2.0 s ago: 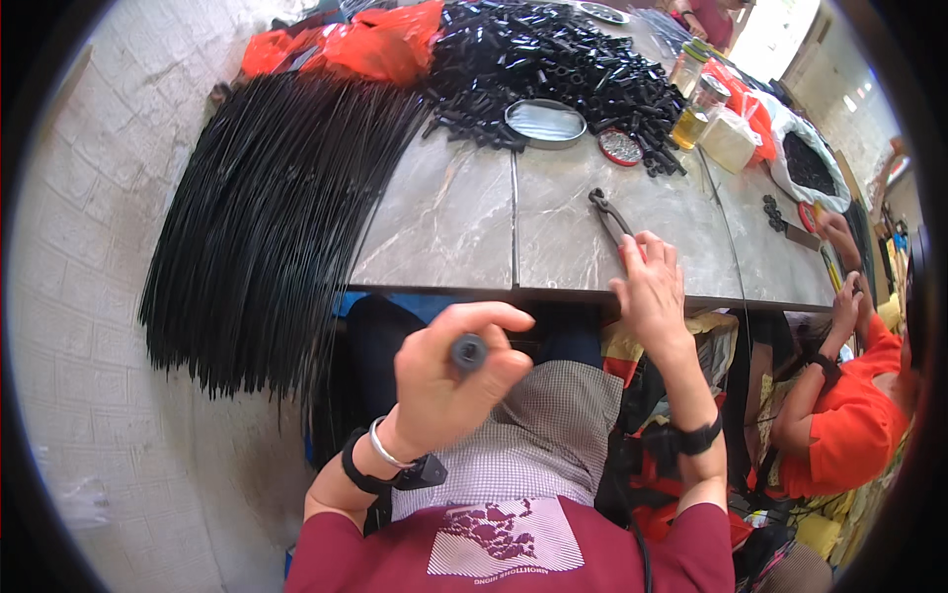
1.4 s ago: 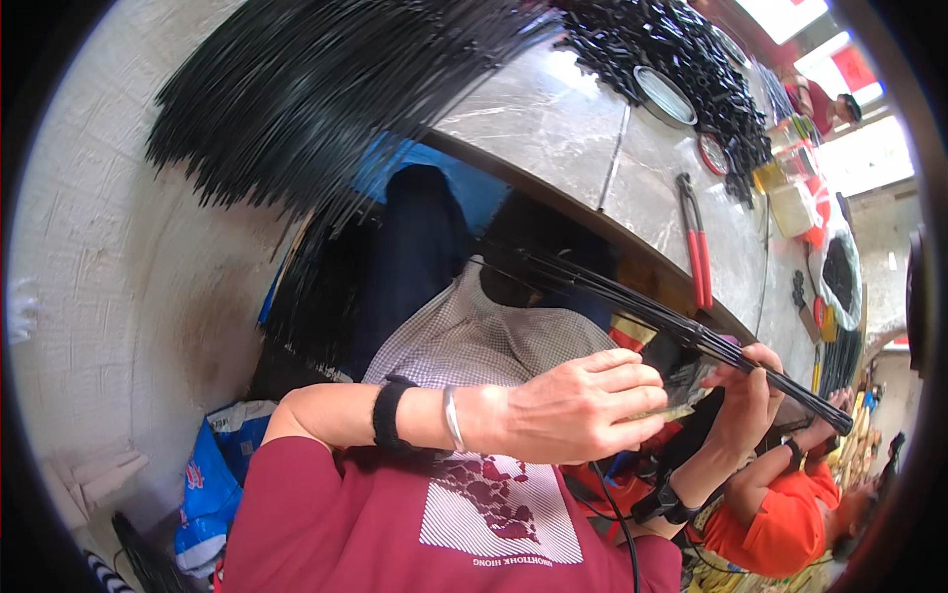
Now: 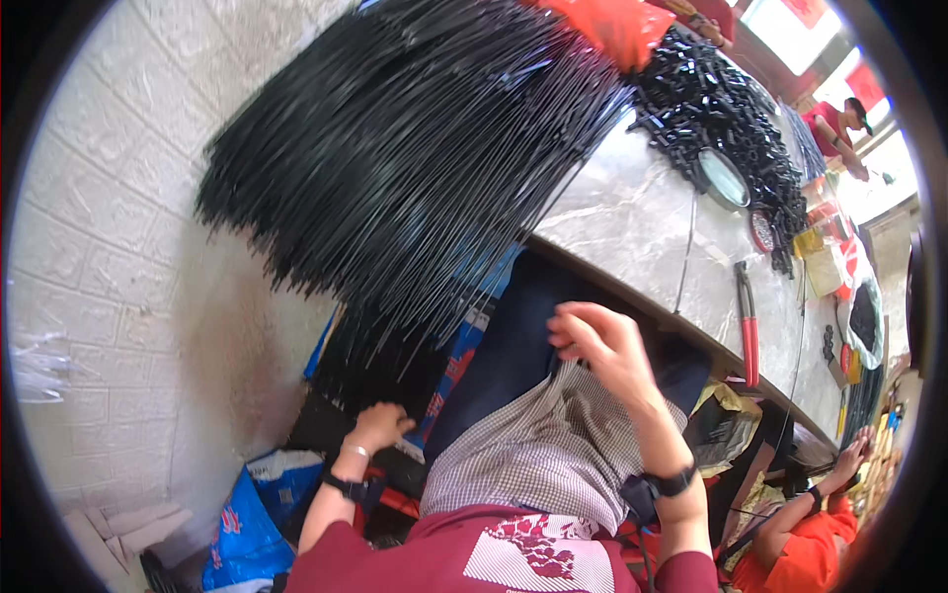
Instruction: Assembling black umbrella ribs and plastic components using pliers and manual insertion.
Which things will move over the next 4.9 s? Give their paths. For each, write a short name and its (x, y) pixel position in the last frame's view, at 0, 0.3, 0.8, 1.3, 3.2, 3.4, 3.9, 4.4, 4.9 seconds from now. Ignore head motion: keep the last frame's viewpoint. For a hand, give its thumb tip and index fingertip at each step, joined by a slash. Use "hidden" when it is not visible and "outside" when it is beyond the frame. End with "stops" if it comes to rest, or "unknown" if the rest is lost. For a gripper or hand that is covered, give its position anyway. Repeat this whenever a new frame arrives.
bundle of black umbrella ribs: hidden hidden hidden hidden (568, 192) (573, 201) (590, 220) (598, 227) (607, 231)
left hand: (411, 421)/(401, 411) (475, 478)/(457, 472) (549, 193)/(520, 177) (533, 205)/(506, 196) (552, 170)/(559, 200) (562, 168)/(569, 195) (587, 214)/(579, 227) (602, 229)/(591, 233) (607, 218)/(597, 235)
right hand: (576, 326)/(566, 316) (477, 255)/(472, 259) (497, 261)/(486, 271) (530, 282)/(508, 274) (559, 237)/(541, 232) (543, 247)/(523, 253) (576, 257)/(550, 274) (588, 265)/(557, 276) (597, 269)/(566, 275)

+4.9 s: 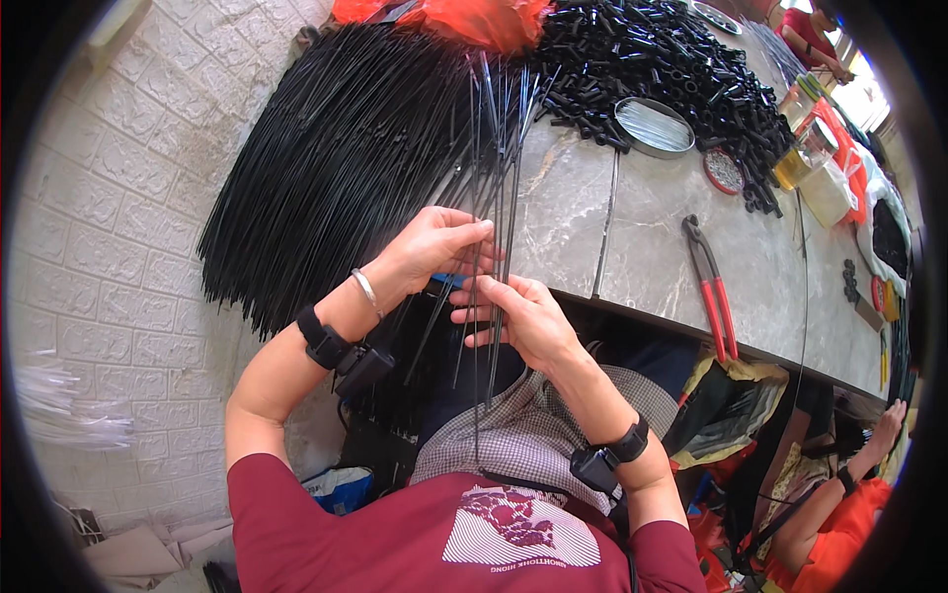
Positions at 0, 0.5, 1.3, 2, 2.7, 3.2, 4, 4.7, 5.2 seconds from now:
bundle of black umbrella ribs: (496, 234) (509, 235) (485, 221) (550, 155) (744, 145) (679, 124) (731, 189) (775, 212) (713, 224)
left hand: (491, 223)/(494, 240) (476, 223)/(462, 227) (464, 178)/(456, 192) (492, 151)/(464, 93) (657, 143)/(637, 146) (703, 163)/(690, 174) (680, 191)/(669, 208) (715, 252)/(704, 240) (716, 246)/(712, 257)
right hand: (487, 275)/(466, 285) (497, 267)/(480, 276) (470, 256)/(453, 260) (556, 175)/(529, 175) (731, 238)/(701, 216) (673, 300)/(684, 256) (687, 321)/(704, 270) (729, 336)/(722, 307) (677, 345)/(662, 328)

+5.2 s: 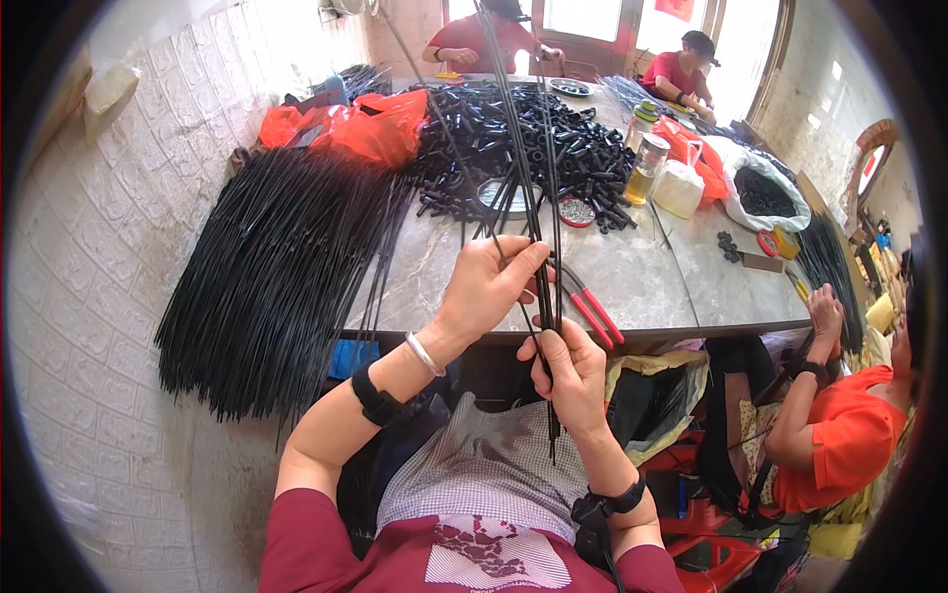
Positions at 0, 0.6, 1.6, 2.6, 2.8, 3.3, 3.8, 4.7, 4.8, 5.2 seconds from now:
bundle of black umbrella ribs: (539, 237) (527, 242) (520, 240) (517, 317) (509, 318) (482, 305) (529, 271) (583, 256) stops
left hand: (542, 248)/(549, 260) (531, 244)/(539, 265) (510, 213)/(529, 228) (515, 385)/(524, 395) (489, 385)/(490, 377) (524, 319)/(529, 256) (568, 276)/(581, 259) (556, 280)/(567, 268) (552, 281)/(562, 267) (549, 289)/(566, 264)
right hand: (546, 331)/(532, 326) (542, 328)/(528, 329) (549, 306)/(526, 306) (496, 433)/(483, 437) (502, 409)/(488, 416) (511, 396)/(489, 393) (558, 346)/(531, 338) (596, 317)/(575, 329) (598, 318)/(577, 329) (599, 325)/(577, 336)

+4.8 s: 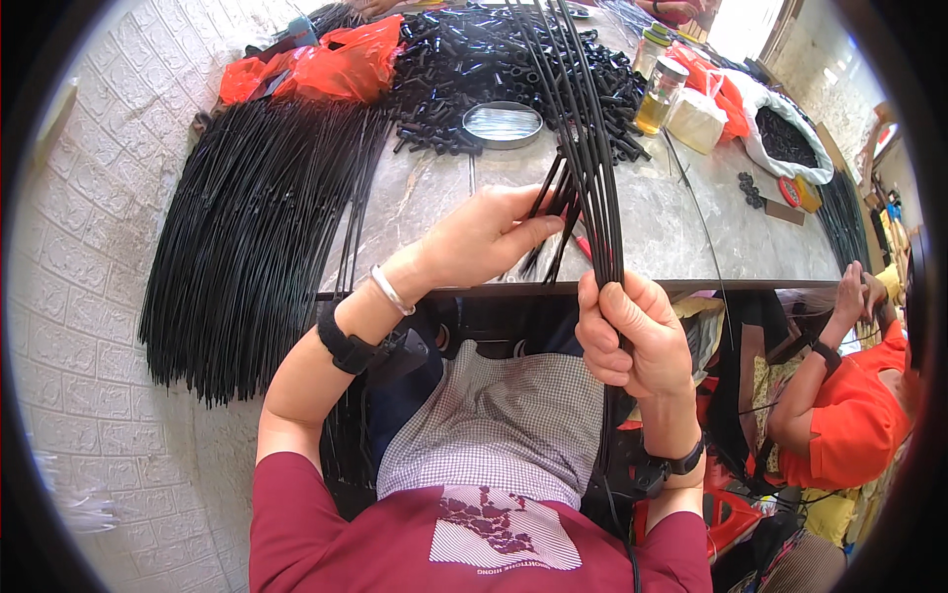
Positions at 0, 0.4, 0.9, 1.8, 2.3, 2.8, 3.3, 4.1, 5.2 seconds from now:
red-handled pliers: (584, 246) (584, 246) (584, 246) (584, 246) (584, 246) (584, 246) (584, 246) (607, 231) (601, 200)
bundle of black umbrella ribs: (595, 200) (598, 204) (603, 210) (584, 207) (494, 274) (521, 281) (507, 289) (517, 292) (523, 281)
left hand: (554, 228)/(566, 209) (551, 237)/(571, 206) (565, 241)/(579, 219) (552, 208)/(573, 197) (505, 271)/(549, 215) (499, 349)/(551, 274) (532, 314)/(555, 300) stops
right hand: (613, 283)/(586, 297) (615, 293)/(587, 306) (621, 296)/(593, 311) (584, 315)/(560, 324) (507, 325)/(492, 328) (508, 322)/(493, 319) (505, 320)/(496, 315) (611, 261)/(627, 240) (534, 213)/(516, 194)

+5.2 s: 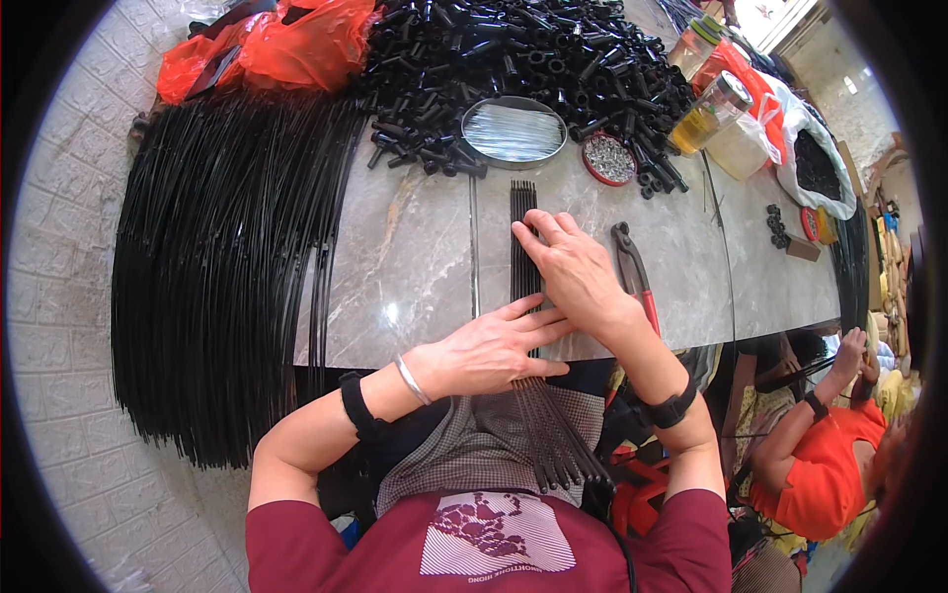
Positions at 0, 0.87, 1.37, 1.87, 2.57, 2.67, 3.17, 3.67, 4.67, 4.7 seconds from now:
thin silver wire: hidden (493, 135) (539, 164) (553, 188) (546, 190) (546, 189) (538, 194) (541, 191) (534, 193) (534, 193)
right hand: (546, 255)/(526, 228) (506, 142)/(507, 141) (566, 161)/(558, 154) (590, 188)/(576, 185) (585, 188)/(573, 187) (584, 188)/(571, 187) (569, 197)/(564, 193) (574, 192)/(564, 189) (566, 200)/(561, 195) (565, 200)/(559, 195)

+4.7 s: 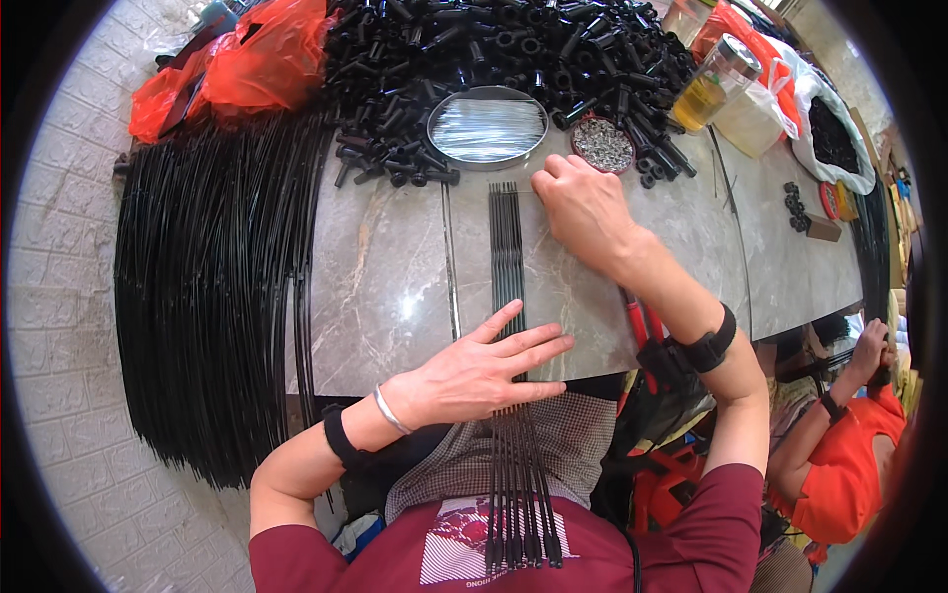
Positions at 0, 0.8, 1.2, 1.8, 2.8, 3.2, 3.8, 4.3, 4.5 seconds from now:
right hand: (557, 197)/(551, 191) (553, 198)/(548, 190) (553, 201)/(551, 195) (565, 195)/(562, 187) (560, 196)/(557, 190) (556, 191)/(547, 184) (556, 192)/(546, 185) (555, 193)/(550, 185) (537, 190)/(540, 184)

